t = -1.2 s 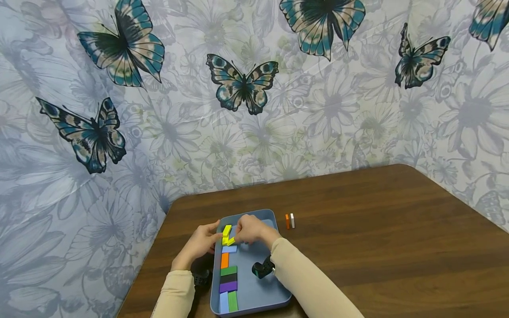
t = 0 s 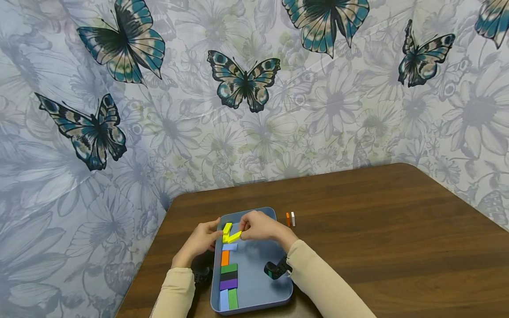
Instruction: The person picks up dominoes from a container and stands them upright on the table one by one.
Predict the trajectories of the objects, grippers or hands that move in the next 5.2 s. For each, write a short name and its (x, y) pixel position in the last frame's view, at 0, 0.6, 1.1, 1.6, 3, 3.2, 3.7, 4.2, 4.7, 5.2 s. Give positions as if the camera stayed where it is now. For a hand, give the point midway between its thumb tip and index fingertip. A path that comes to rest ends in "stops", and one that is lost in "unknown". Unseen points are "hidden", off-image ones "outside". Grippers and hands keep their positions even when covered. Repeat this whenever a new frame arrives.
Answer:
yellow domino: (235, 237) (242, 233) (245, 231) (250, 233) (273, 212) (276, 211) (285, 208) (290, 209) (294, 207) (297, 209)
right hand: (240, 239) (247, 237) (251, 233) (254, 232) (275, 209) (278, 208) (287, 205) (292, 204) (294, 204) (297, 205)

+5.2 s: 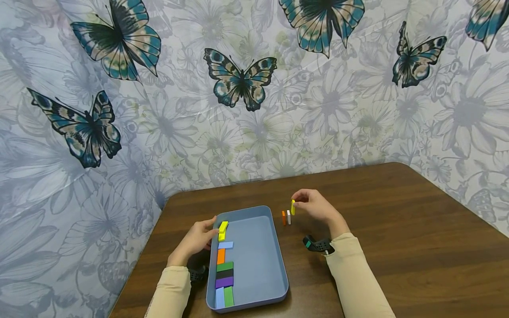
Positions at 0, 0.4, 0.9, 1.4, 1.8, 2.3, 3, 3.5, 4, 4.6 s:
right hand: (293, 204) (294, 207) (294, 211) (293, 213) (293, 213) (292, 204) (238, 220) (227, 238) (226, 248) (228, 250)

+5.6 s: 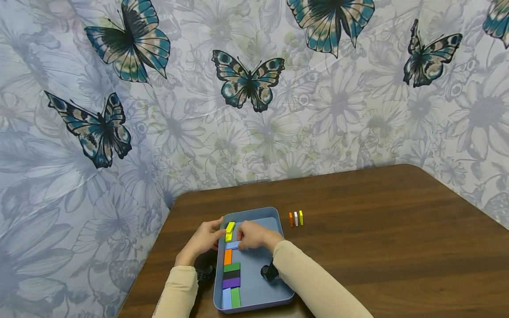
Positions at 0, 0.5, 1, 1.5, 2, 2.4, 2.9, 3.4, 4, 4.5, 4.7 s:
light blue domino: (232, 245) (232, 240) (235, 229) (242, 224) (252, 215) (259, 212) (268, 207) (278, 206) (286, 203) (292, 201) (293, 201)
right hand: (237, 248) (236, 241) (239, 230) (245, 225) (257, 216) (262, 210) (271, 202) (279, 202) (287, 198) (292, 196) (294, 195)

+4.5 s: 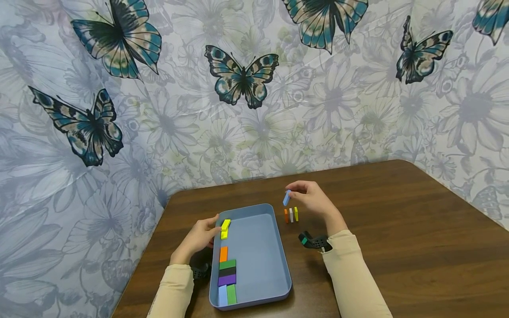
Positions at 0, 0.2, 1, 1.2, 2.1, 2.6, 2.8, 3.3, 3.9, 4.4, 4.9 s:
light blue domino: (287, 198) (288, 198) (296, 198) (298, 198) (301, 206) (303, 211) stops
right hand: (287, 193) (289, 192) (296, 193) (297, 193) (300, 202) (301, 207) (300, 209) (300, 210) (301, 208) (290, 197) (250, 213)

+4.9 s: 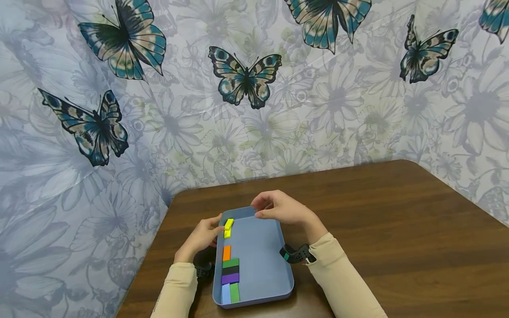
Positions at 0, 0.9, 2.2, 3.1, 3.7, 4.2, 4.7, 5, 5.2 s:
orange domino: (227, 253) (227, 253) (231, 253) (231, 253) (230, 251) (232, 247) (231, 243) (233, 241) (234, 239)
right hand: (253, 213) (228, 246) (234, 252) (235, 254) (234, 253) (235, 249) (235, 245) stops

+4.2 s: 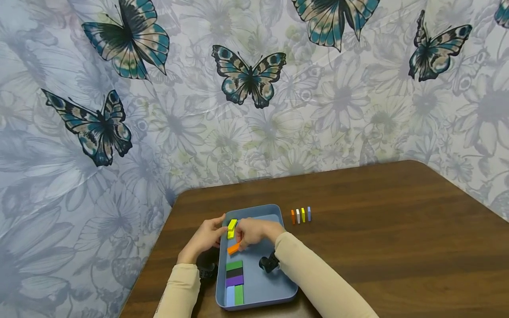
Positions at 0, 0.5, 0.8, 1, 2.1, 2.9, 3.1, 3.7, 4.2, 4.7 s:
orange domino: (235, 248) (234, 244) (236, 242) (237, 240) (252, 224) (276, 208) (277, 205) (287, 201) (296, 199) (301, 198)
right hand: (238, 250) (238, 246) (240, 245) (241, 244) (256, 226) (279, 208) (280, 206) (286, 198) (295, 196) (302, 194)

